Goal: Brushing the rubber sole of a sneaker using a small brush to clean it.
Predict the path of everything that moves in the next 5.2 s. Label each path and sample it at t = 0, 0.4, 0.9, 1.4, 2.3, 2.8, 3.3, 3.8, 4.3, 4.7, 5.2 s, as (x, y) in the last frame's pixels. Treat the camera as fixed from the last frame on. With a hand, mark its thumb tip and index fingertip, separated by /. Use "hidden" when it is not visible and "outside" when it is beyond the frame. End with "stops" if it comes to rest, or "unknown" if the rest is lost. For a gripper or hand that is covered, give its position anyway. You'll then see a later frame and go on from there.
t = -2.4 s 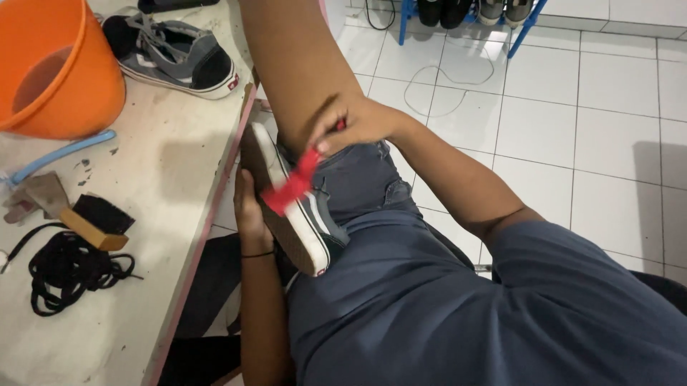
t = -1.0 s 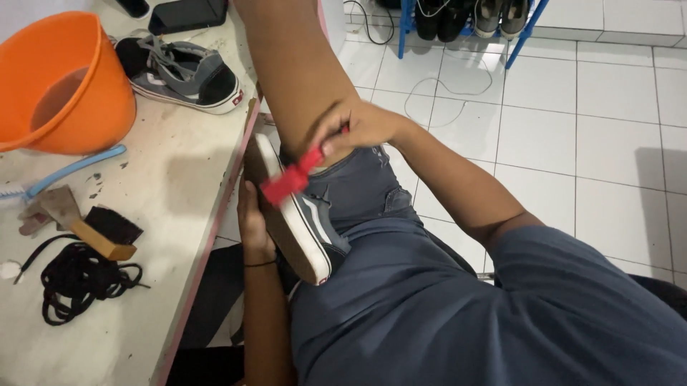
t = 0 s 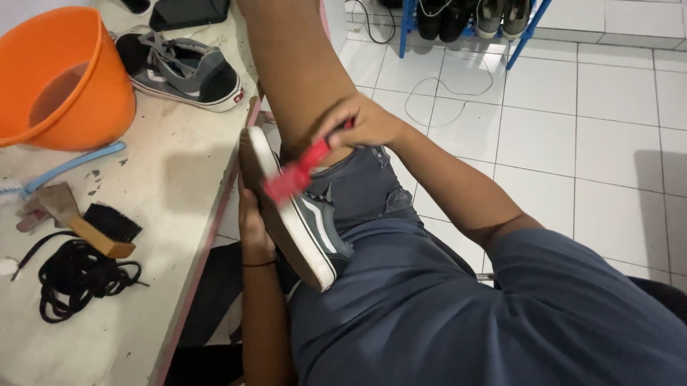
right hand: (329, 152)/(313, 147) (323, 140)/(309, 138) (319, 134)/(308, 128) (319, 138)/(308, 122) (324, 143)/(311, 126) (321, 139)/(309, 123) (322, 141)/(310, 126) (320, 141)/(307, 125) (321, 147)/(308, 131) (317, 139)/(304, 123) (316, 136)/(305, 119)

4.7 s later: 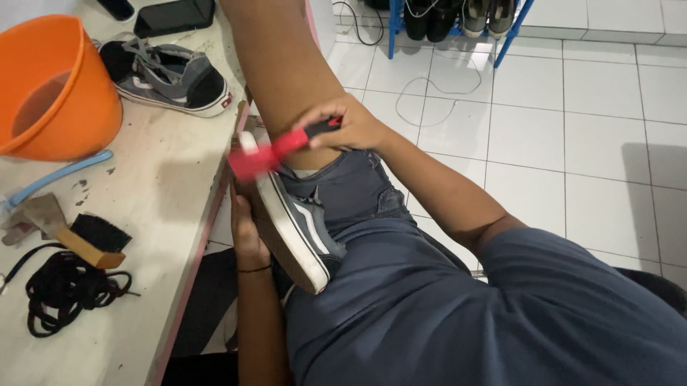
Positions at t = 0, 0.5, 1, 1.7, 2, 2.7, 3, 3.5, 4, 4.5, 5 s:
left hand: (239, 198)/(235, 169) (238, 199)/(234, 170) (235, 200)/(235, 167) (235, 198)/(234, 169) (237, 198)/(230, 171) (250, 193)/(230, 169) (249, 192)/(230, 168) (248, 191)/(228, 169) (253, 192)/(229, 167) (247, 200)/(225, 173) (249, 200)/(224, 168)
right hand: (307, 141)/(293, 125) (305, 138)/(294, 121) (309, 135)/(295, 122) (310, 137)/(298, 124) (310, 137)/(298, 126) (307, 152)/(295, 134) (308, 154)/(296, 136) (305, 133)/(295, 117) (307, 123)/(296, 114) (310, 131)/(297, 117) (311, 134)/(298, 122)

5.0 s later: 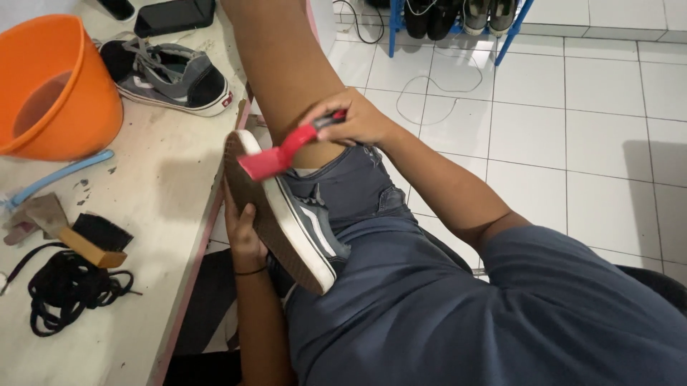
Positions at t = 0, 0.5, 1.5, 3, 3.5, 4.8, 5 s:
right hand: (311, 132)/(298, 121) (313, 138)/(301, 126) (311, 140)/(299, 127) (339, 191)/(320, 176) (334, 188)/(313, 175) (325, 175)/(304, 162) (330, 184)/(307, 167)

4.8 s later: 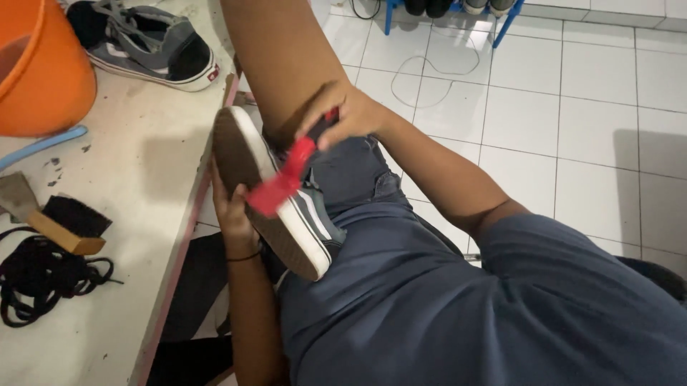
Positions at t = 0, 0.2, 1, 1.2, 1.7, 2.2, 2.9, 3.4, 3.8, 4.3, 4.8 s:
left hand: (242, 182)/(212, 155) (240, 181)/(212, 153) (239, 182)/(213, 154) (240, 181)/(214, 152) (219, 177)/(219, 149) (236, 172)/(231, 140) (232, 180)/(225, 136) (297, 230)/(276, 178) (318, 196)/(296, 206) (320, 201)/(295, 200) (343, 241)/(316, 221)
right hand: (321, 160)/(299, 145) (327, 169)/(302, 151) (321, 153)/(302, 134) (324, 162)/(306, 143) (320, 223)/(288, 217) (319, 154)/(306, 137) (317, 110)/(310, 84) (379, 57)/(363, 26) (405, 154)/(384, 116) (400, 89)/(384, 38) (366, 183)/(413, 137)

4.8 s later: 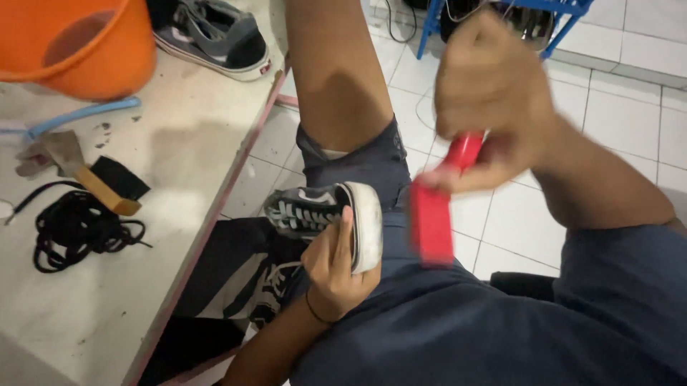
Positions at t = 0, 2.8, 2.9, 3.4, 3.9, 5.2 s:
left hand: (368, 236)/(346, 211) (383, 208)/(359, 164) (389, 207)/(354, 160) (379, 206)/(358, 160) (390, 203)/(362, 157) (374, 203)/(377, 159)
right hand: (411, 174)/(459, 140) (391, 162)/(457, 157) (378, 193)/(442, 179) (386, 174)/(451, 165) (388, 180)/(439, 171) (400, 128)/(464, 130)

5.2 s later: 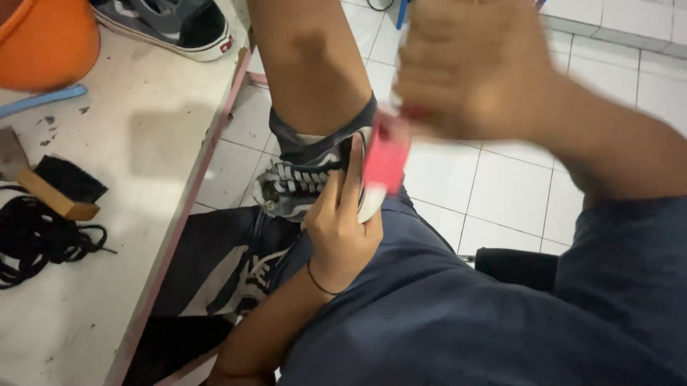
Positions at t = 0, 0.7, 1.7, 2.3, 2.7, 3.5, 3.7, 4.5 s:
left hand: (354, 191)/(354, 145) (367, 184)/(367, 148) (352, 196)/(353, 140) (362, 172)/(344, 131) (348, 191)/(340, 134) (360, 187)/(326, 150) (347, 195)/(325, 156) (360, 235)/(354, 207)
right hand: (374, 113)/(443, 113) (379, 112)/(449, 113) (406, 52)/(456, 81) (368, 137)/(434, 144) (398, 108)/(454, 107) (387, 88)/(448, 101) (384, 139)/(433, 110) (363, 125)/(405, 122)

